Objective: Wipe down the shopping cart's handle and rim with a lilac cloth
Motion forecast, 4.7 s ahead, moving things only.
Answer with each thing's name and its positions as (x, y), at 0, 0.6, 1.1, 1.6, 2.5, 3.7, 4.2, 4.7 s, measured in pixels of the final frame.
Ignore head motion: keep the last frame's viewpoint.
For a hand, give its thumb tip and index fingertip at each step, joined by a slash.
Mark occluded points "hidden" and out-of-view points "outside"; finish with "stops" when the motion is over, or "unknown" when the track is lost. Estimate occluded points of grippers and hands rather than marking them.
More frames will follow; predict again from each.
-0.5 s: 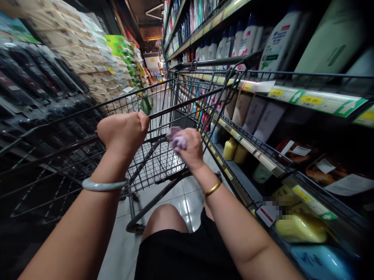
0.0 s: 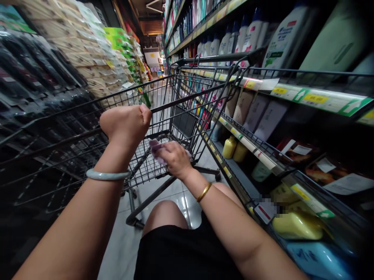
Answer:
lilac cloth: (159, 150) (163, 156) (166, 149) (183, 143) (216, 104) (224, 105) (205, 112) (205, 92)
black wire shopping cart: (148, 140) (145, 140) (141, 139) (146, 138) (152, 132) (159, 125) (158, 114) (151, 112)
left hand: (141, 105)/(138, 119) (130, 107)/(130, 120) (117, 108)/(120, 120) (121, 108)/(122, 120) (121, 111)/(115, 130) (125, 102)/(124, 114) (197, 77)/(194, 91) (191, 89)/(184, 107)
right hand: (163, 155)/(156, 152) (161, 162)/(157, 160) (166, 157)/(162, 156) (183, 148)/(178, 146) (222, 107)/(226, 98) (226, 104)/(230, 96) (208, 115)/(207, 104) (210, 101)/(205, 90)

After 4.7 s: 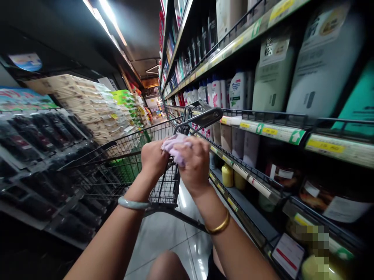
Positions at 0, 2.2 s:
lilac cloth: (175, 147) (158, 141)
black wire shopping cart: (137, 165) (137, 153)
left hand: (170, 140)/(168, 153) (180, 167)/(155, 160)
right hand: (181, 152)/(174, 146) (159, 155)/(158, 142)

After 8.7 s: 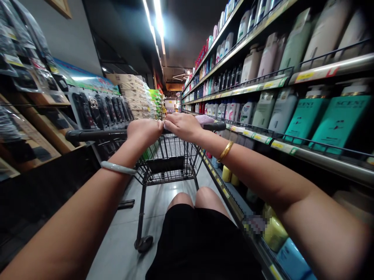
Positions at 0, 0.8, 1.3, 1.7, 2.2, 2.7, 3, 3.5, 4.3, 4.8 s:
lilac cloth: (203, 120) (188, 129) (194, 127) (191, 124) (190, 127) (182, 127) (177, 124) (173, 122) (184, 122) (186, 121)
black wire shopping cart: (169, 154) (172, 154) (174, 150) (177, 151) stops
left hand: (161, 122)/(155, 130) (191, 114)/(185, 95) (194, 124)/(186, 124) (193, 123)/(182, 123) (189, 120)/(188, 120) (184, 125)/(174, 123) (179, 123)/(172, 127) (176, 118)/(168, 118) (189, 122)/(179, 124) (192, 119)/(183, 122)
right hand: (166, 120)/(168, 125) (183, 106)/(175, 106) (197, 111)/(199, 121) (197, 116)/(200, 124) (198, 116)/(201, 124) (197, 118)/(199, 125) (199, 117)/(200, 125) (199, 117)/(202, 126) (204, 117)/(204, 125) (205, 118)/(207, 126)

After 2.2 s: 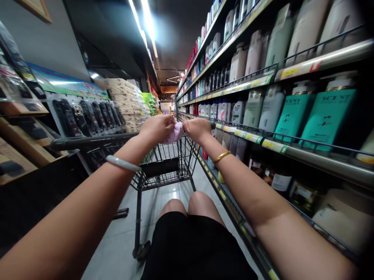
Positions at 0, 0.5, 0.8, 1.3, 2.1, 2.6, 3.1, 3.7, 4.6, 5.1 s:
lilac cloth: (175, 131) (165, 132) (158, 130) (156, 128) (167, 126) (169, 126) (167, 126) (145, 131) (152, 140) (144, 136)
left hand: (173, 125)/(174, 124) (167, 130)/(157, 128) (160, 129)/(154, 133) (158, 123)/(151, 124) (171, 126)/(162, 129) (175, 123)/(168, 127) (169, 124)/(160, 127) (148, 130)/(140, 133) (159, 140)/(153, 139) (148, 138)/(141, 141)
right hand: (183, 120)/(188, 127) (181, 122)/(186, 129) (183, 120)/(187, 128) (183, 121)/(188, 130) (189, 120)/(192, 129) (191, 121)/(194, 129) (191, 121)/(195, 129) (191, 122)/(195, 130) (174, 125)/(179, 131) (174, 125)/(177, 131)

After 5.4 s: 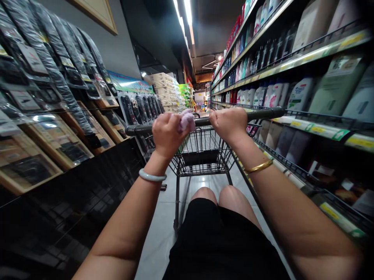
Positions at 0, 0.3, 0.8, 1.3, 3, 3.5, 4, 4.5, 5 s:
lilac cloth: (186, 121) (178, 121) (182, 138) (196, 142) hidden (193, 144) (192, 145) (220, 121) (222, 102)
black wire shopping cart: (199, 149) (199, 147) (202, 144) (204, 141) (206, 139) (207, 140) (203, 132) (191, 125) (194, 142)
left hand: (189, 123)/(183, 123) (180, 121)/(174, 123) (185, 140)/(184, 136) (200, 142)/(198, 141) unknown
right hand: (211, 111)/(215, 119) (206, 111)/(210, 119) (208, 112)/(212, 120) (210, 112)/(213, 119) (202, 111)/(207, 118) (202, 112)/(207, 118) (198, 117)/(204, 117) (216, 137)/(209, 122) (225, 111)/(219, 110)

